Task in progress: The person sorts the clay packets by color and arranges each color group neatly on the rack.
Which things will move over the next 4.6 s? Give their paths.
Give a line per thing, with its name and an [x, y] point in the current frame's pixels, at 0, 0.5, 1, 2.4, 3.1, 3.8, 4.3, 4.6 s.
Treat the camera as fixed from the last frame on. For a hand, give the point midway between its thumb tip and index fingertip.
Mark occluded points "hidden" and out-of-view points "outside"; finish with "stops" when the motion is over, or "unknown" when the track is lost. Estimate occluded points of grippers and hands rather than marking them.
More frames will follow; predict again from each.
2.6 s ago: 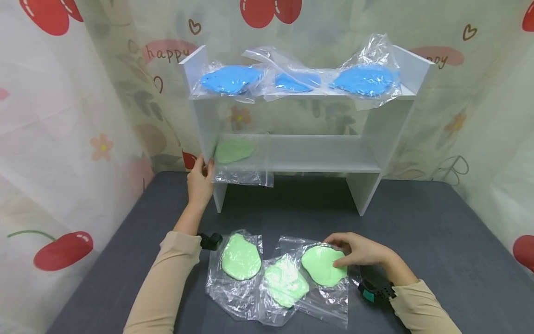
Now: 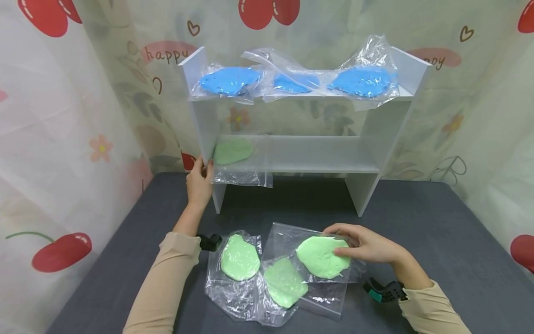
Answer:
green clay packet in clear bag: [320, 260] [321, 259] [320, 259] [318, 204] [311, 173] [299, 156] [293, 156] [289, 156]
right hand: [327, 241] [327, 241] [327, 239] [334, 196] [328, 170] [311, 153] [302, 153] [297, 153]

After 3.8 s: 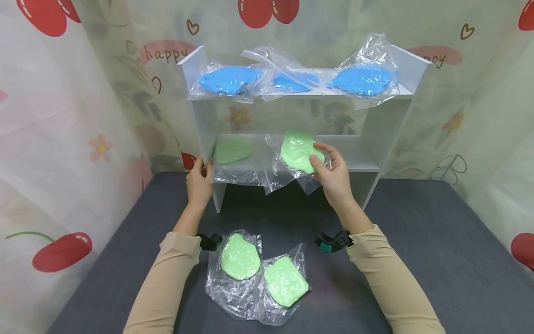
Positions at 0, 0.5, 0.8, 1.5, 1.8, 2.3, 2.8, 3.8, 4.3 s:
green clay packet in clear bag: [299, 155] [293, 155] [289, 155] [281, 153] [278, 152] stops
right hand: [311, 152] [302, 152] [297, 152] [292, 155] [287, 158] [280, 160] [283, 160] [294, 179] [290, 206]

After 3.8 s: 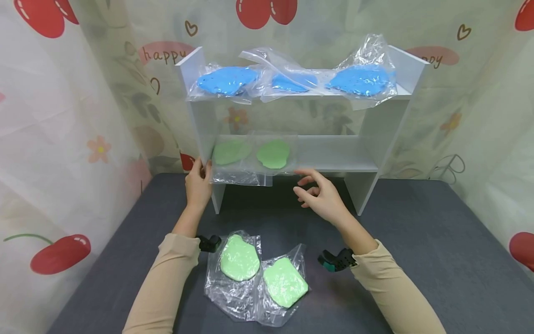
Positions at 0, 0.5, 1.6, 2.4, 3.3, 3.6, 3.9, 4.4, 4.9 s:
squarish green clay packet in clear bag: [285, 285] [285, 285] [285, 285] [285, 285] [284, 283] [286, 281] [288, 279] [292, 273] [295, 269]
right hand: [293, 180] [289, 206] [285, 240] [282, 257] [283, 259] [283, 257] [287, 261] [293, 255] [296, 250]

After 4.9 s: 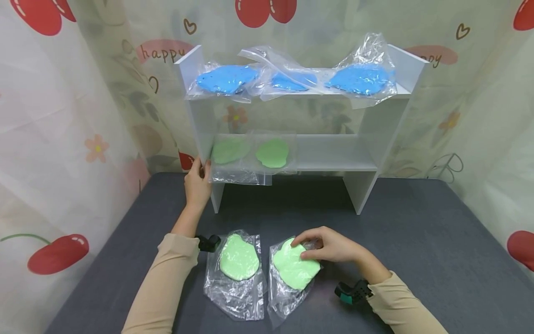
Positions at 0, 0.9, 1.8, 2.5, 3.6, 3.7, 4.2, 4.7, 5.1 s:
squarish green clay packet in clear bag: [295, 268] [295, 254] [300, 234] [301, 219] [302, 194] [303, 191] [311, 174] [317, 162] [320, 156]
right hand: [296, 249] [301, 237] [312, 222] [316, 213] [320, 191] [321, 188] [327, 173] [331, 163] [333, 157]

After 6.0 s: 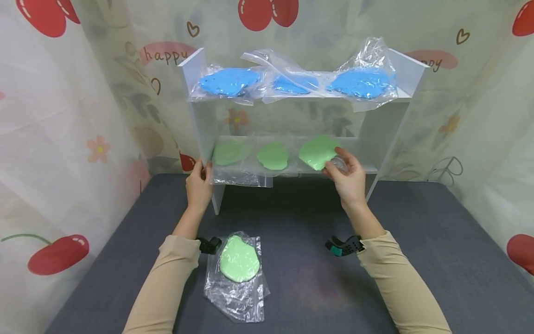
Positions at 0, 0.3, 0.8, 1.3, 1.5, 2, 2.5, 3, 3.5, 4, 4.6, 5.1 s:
squarish green clay packet in clear bag: [318, 154] [315, 153] [311, 153] stops
right hand: [327, 156] [325, 156] [321, 157] [319, 159] [319, 161] [318, 164] [322, 164] [328, 170] [318, 183] [293, 211] [271, 234] [261, 239]

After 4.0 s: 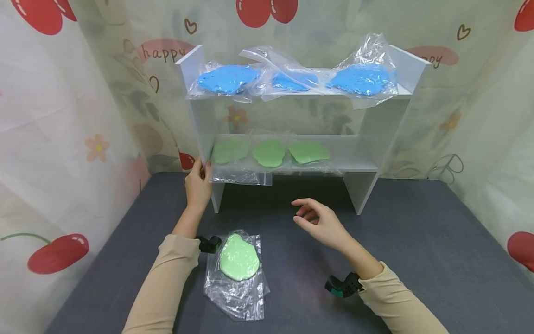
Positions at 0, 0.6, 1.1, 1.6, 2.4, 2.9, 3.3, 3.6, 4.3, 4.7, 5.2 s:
pear-shaped green clay packet in clear bag: [238, 264] [238, 264] [238, 264] [238, 264] [237, 265] [238, 265] [239, 264] [239, 263] [249, 255] [258, 252] [262, 240]
right hand: [292, 209] [271, 232] [261, 238] [250, 243] [244, 249] [244, 248] [244, 248] [245, 248] [255, 244] [262, 242] [269, 237]

